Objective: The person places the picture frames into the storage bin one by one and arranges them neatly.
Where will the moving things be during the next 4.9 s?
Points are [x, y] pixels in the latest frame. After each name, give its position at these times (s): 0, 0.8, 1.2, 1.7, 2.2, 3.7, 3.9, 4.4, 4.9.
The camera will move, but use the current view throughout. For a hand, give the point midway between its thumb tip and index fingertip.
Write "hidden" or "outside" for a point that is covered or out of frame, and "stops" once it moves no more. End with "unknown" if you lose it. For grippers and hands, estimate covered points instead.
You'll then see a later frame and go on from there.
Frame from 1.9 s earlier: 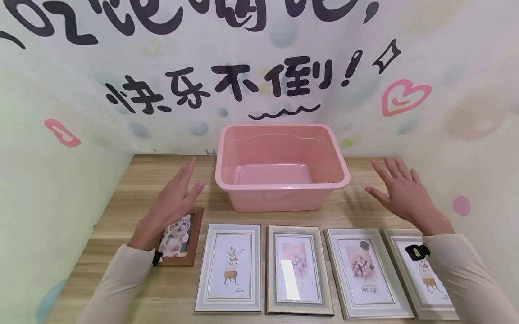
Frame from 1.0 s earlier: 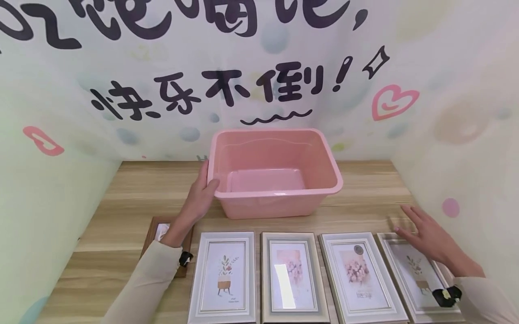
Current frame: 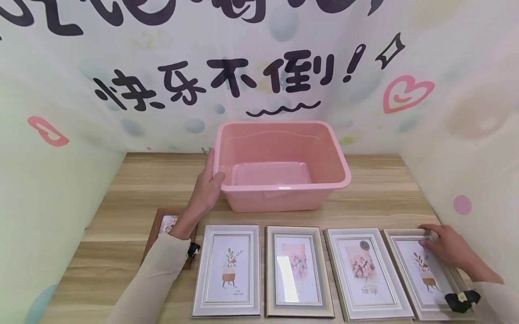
cream picture frame with potted plant print: [425, 272] [433, 261] [438, 247] [428, 215] [414, 186] [357, 120] [345, 125] [326, 140] [316, 152]
right hand: [420, 234] [439, 222] [451, 200] [452, 183] [447, 166] [400, 106] [381, 110] [346, 125] [324, 136]

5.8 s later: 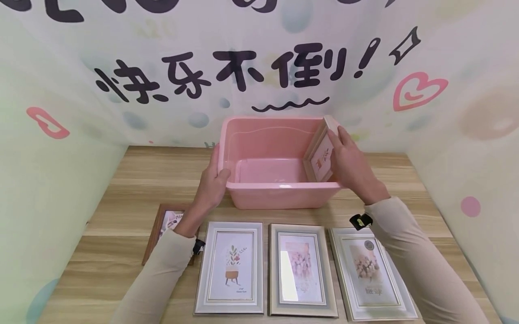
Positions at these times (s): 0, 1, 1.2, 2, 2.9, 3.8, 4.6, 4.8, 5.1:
white picture frame with pink flowers and round sticker: [370, 272] [370, 272] [370, 272] [370, 272] [370, 272] [379, 269] [392, 239] [398, 224] [408, 209]
right hand: [330, 140] [350, 144] [360, 157] [362, 217] [361, 234] [374, 228] [409, 212] [417, 204] [434, 183]

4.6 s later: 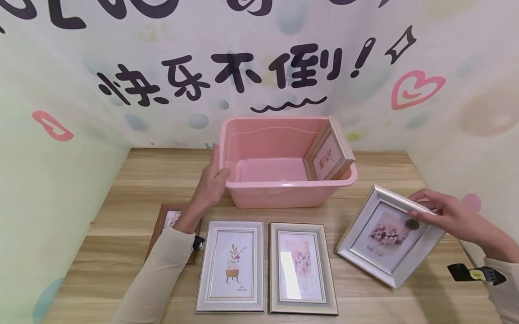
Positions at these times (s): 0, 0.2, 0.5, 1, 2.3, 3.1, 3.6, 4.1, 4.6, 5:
white picture frame with pink flowers and round sticker: [389, 237] [394, 222] [404, 206] [417, 184] [373, 122] [348, 127] [335, 133] [326, 140] [318, 146] [314, 149]
right hand: [408, 210] [416, 202] [431, 180] [458, 155] [421, 101] [374, 108] [355, 115] [341, 121] [327, 129] [322, 134]

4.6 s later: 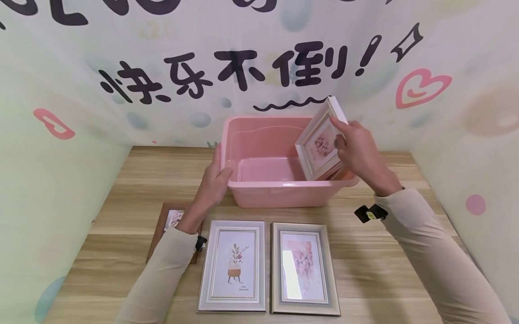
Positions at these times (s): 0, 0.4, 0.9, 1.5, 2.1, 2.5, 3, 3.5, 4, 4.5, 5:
white picture frame with pink flowers and round sticker: [322, 145] [318, 148] [314, 151] [312, 152] [319, 153] [320, 154] [323, 154] stops
right hand: [331, 128] [326, 133] [320, 138] [318, 137] [328, 138] [328, 136] [328, 151] [322, 180] [313, 203] [305, 213] [302, 221]

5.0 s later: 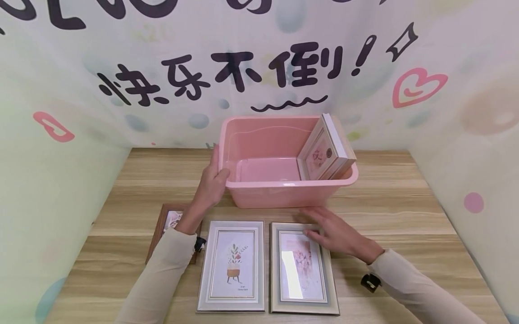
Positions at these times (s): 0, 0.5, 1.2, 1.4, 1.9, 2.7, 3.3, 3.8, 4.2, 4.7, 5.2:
gold-edged picture frame with pink flowers: [302, 267] [302, 267] [302, 266] [302, 266] [305, 263] [307, 252] [315, 217] [324, 191] [328, 177] [337, 156] [342, 134]
right hand: [300, 221] [298, 228] [298, 228] [298, 228] [302, 223] [308, 216] [326, 198] [342, 174] [353, 155] [369, 138] [376, 118]

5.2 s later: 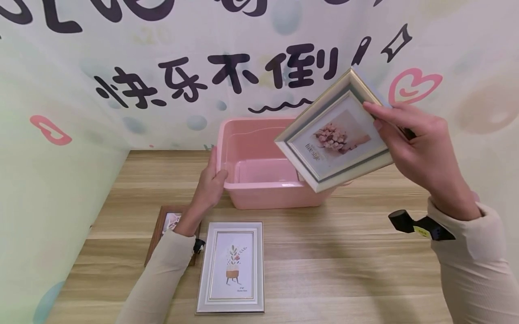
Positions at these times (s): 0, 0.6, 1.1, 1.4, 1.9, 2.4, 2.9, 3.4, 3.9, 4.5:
gold-edged picture frame with pink flowers: [337, 134] [331, 118] [322, 125] [316, 132] [310, 141] [306, 146] [300, 150] [299, 153] stops
right hand: [371, 118] [364, 98] [339, 104] [331, 111] [322, 123] [315, 129] [306, 137] [302, 141] [297, 140] [297, 141]

